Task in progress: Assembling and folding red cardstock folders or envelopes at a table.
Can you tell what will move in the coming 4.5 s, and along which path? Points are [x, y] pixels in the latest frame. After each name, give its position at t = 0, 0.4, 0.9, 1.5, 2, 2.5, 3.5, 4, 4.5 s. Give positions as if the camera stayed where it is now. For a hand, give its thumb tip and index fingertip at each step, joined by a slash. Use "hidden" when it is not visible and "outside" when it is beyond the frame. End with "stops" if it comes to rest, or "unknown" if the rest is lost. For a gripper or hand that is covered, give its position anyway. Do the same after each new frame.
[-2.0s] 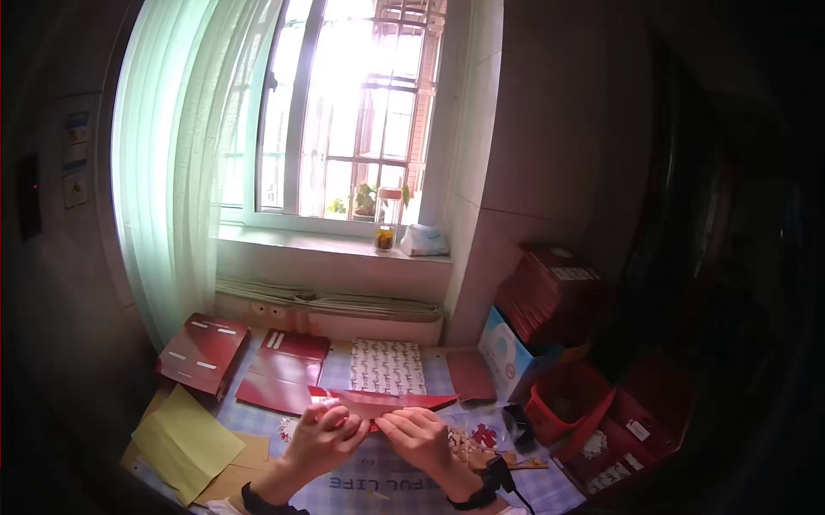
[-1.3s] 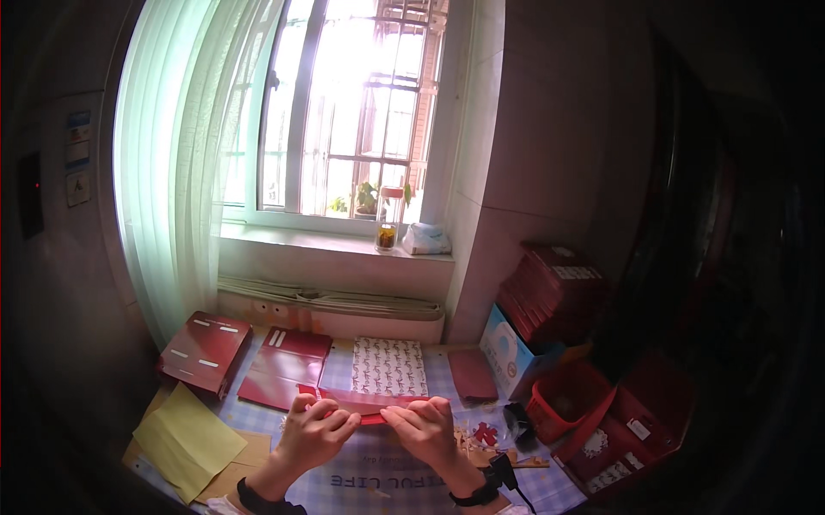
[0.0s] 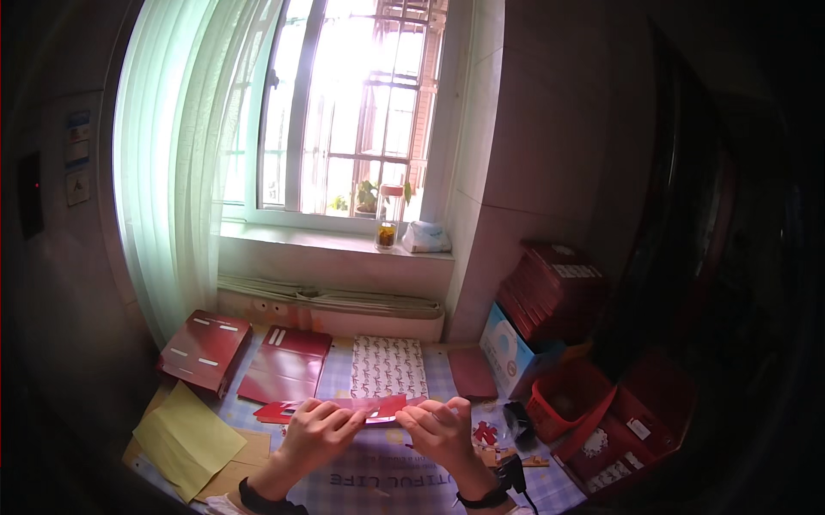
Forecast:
red cardstock money wallet envelope: [358, 408] [354, 414] [361, 415] [365, 411] [364, 374] [373, 386] [356, 440] [365, 398] [352, 402]
left hand: [353, 424]/[362, 415] [357, 429]/[364, 425] [360, 429]/[336, 436] [337, 414]/[294, 418] [278, 363]/[263, 385] [296, 367]/[295, 381] [323, 413]/[330, 385] [287, 376]/[274, 348] [287, 371]/[287, 353]
right hand: [409, 420]/[402, 416] [396, 428]/[389, 422] [402, 426]/[393, 424] [421, 416]/[419, 406] [447, 389]/[450, 369] [454, 410]/[437, 382] [410, 421]/[411, 403] [445, 390]/[446, 383] [419, 407]/[419, 389]

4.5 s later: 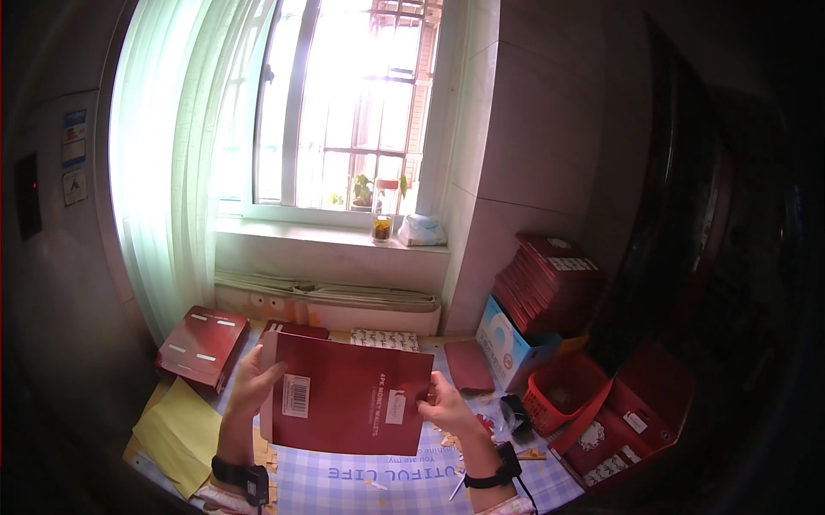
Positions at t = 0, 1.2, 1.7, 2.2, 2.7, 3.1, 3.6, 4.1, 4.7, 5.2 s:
red cardstock money wallet envelope: [349, 395] [355, 393] [349, 403] [351, 406] [368, 375] [370, 409] [356, 420] [365, 411] stops
left hand: [283, 365]/[284, 347] [283, 361]/[284, 343] [292, 375]/[292, 360] [301, 394]/[292, 381] [292, 374]/[254, 335] [316, 386]/[304, 350] [286, 394]/[291, 377] [299, 384]/[286, 361] [299, 384]/[288, 358] [297, 390]/[288, 361]
right hand: [416, 400]/[416, 382] [437, 398]/[430, 388] [441, 404]/[439, 402] [426, 394]/[433, 377] [422, 396]/[425, 381] [436, 375]/[443, 352] [421, 396]/[414, 382] [425, 389]/[436, 367] stops

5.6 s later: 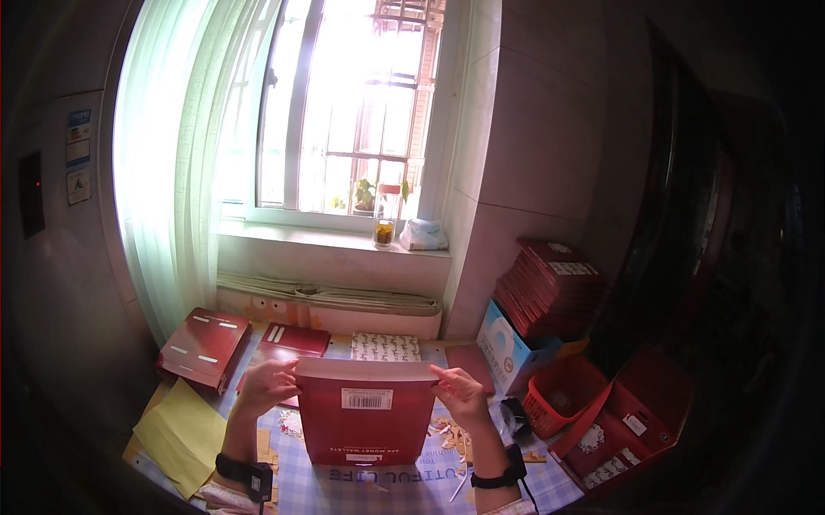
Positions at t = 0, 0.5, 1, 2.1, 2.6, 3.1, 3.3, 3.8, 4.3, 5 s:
red cardstock money wallet envelope: [365, 413] [367, 413] [369, 411] [370, 454] [369, 488] stops
left hand: [297, 391]/[292, 362] [298, 391]/[295, 368] [300, 387]/[295, 367] [308, 401]/[312, 401] [318, 454]/[322, 450] [332, 465]/[329, 452] [333, 466]/[328, 455] [337, 464]/[338, 459] stops
right hand: [431, 390]/[430, 370] [436, 391]/[429, 384] [438, 389]/[433, 382] [425, 402]/[419, 378] [402, 453]/[397, 442] [383, 468]/[382, 454] [377, 469]/[380, 452] [377, 466]/[378, 457] [378, 468]/[359, 458] [377, 466]/[366, 457]

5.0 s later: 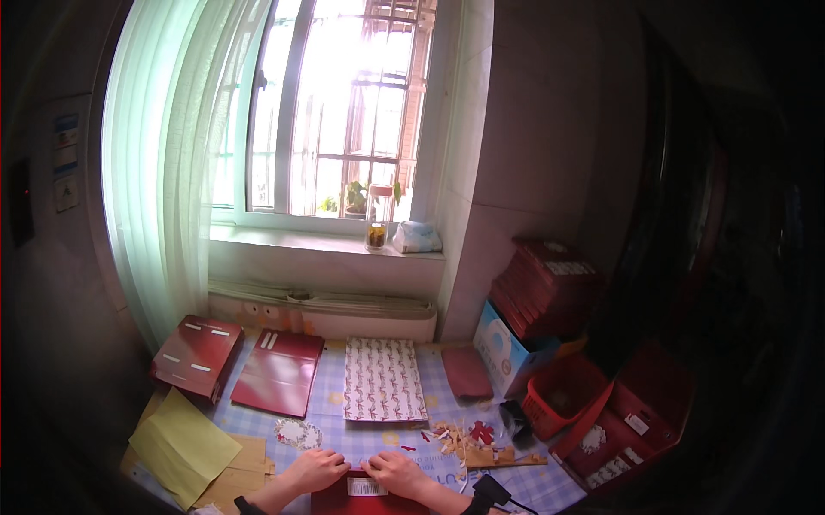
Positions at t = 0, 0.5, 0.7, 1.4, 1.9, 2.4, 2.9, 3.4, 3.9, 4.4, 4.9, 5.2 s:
red cardstock money wallet envelope: [367, 498] [364, 498] [363, 498] [358, 452] [349, 429] [349, 445] [350, 457] [348, 456] [346, 455] [346, 453] [335, 436] [336, 437]
left hand: [340, 471]/[342, 468] [329, 471]/[328, 471] [329, 472]/[327, 471] [271, 408]/[290, 411] [287, 426]/[291, 416] [295, 436]/[299, 423] [296, 444]/[300, 429] [292, 443]/[298, 429] [292, 443]/[297, 427] [293, 440]/[298, 426] [284, 424]/[290, 413] [284, 424]/[289, 414]
right hand: [376, 472]/[364, 464] [391, 473]/[392, 472] [388, 477]/[387, 470] [423, 426]/[426, 422] [420, 426]/[412, 419] [430, 429]/[414, 418] [428, 432]/[413, 419] [430, 433]/[414, 423] [425, 430]/[412, 422] [421, 429]/[409, 422] [405, 439]/[395, 424] [406, 438]/[395, 424]

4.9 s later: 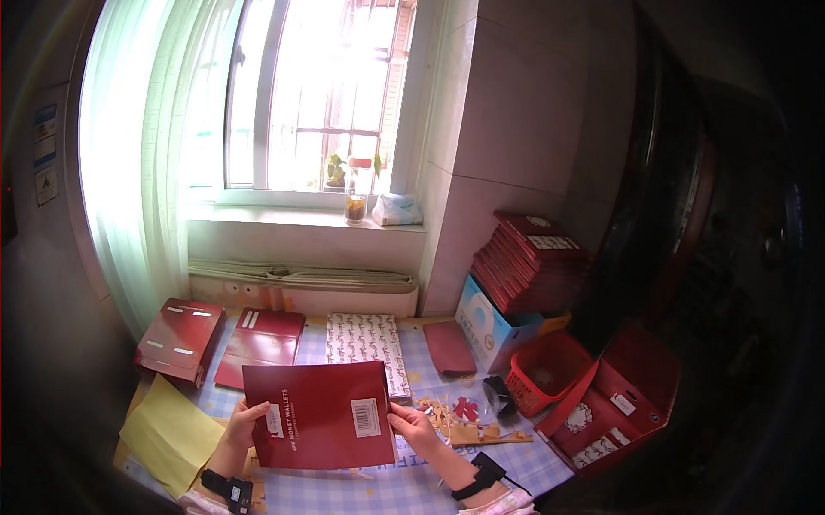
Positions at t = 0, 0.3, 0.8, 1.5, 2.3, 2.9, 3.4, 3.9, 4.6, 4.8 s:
left hand: [267, 405]/[272, 394] [266, 405]/[272, 395] [272, 411]/[276, 401] [265, 401]/[269, 394] [265, 401]/[269, 395] [260, 396]/[264, 389] [259, 398]/[263, 391] [265, 403]/[268, 395] [280, 421]/[279, 407] [284, 422]/[282, 408]
right hand: [388, 417]/[378, 402] [389, 416]/[378, 402] [393, 412]/[386, 397] [387, 435]/[383, 398] [389, 444]/[378, 407] [386, 433]/[377, 400] [383, 432]/[375, 405] [379, 428]/[385, 403] [396, 411]/[400, 399] [401, 405]/[404, 395]

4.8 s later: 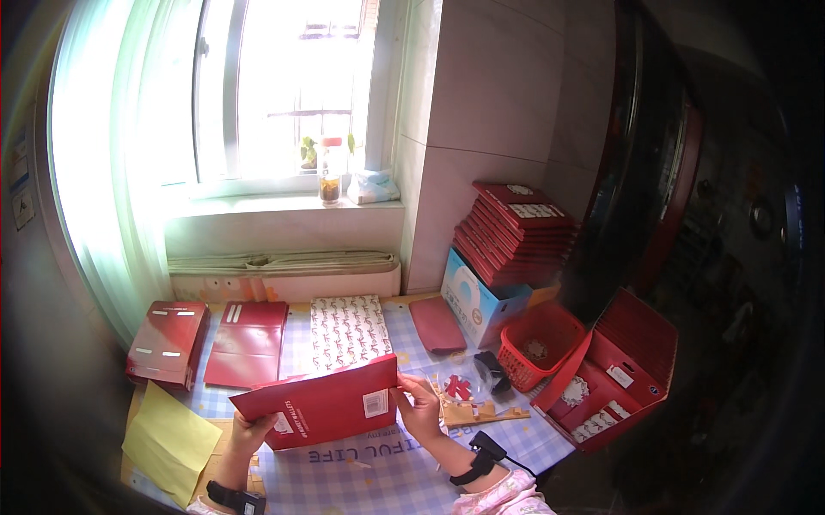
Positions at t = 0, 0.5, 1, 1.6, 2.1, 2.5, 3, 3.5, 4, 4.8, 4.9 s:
red cardstock money wallet envelope: [322, 404] [317, 398] [316, 397] [316, 399] [322, 402] [321, 400] [318, 399] [328, 386] [334, 441] [363, 478] [360, 480]
left hand: [276, 416]/[273, 401] [274, 414]/[269, 399] [272, 409]/[270, 399] [274, 411]/[271, 399] [280, 414]/[275, 400] [280, 414]/[276, 402] [279, 409]/[273, 397] [278, 408]/[279, 393] [289, 473]/[294, 452] [214, 468]/[199, 459] [212, 468]/[200, 463]
right hand: [392, 389]/[394, 378] [387, 393]/[388, 386] [385, 410]/[390, 409] [385, 400]/[385, 393] [394, 387]/[397, 378] [391, 392]/[388, 385] [389, 394]/[386, 385] [401, 379]/[403, 357] [387, 390]/[381, 381] [349, 421]/[341, 413] [336, 426]/[328, 419]

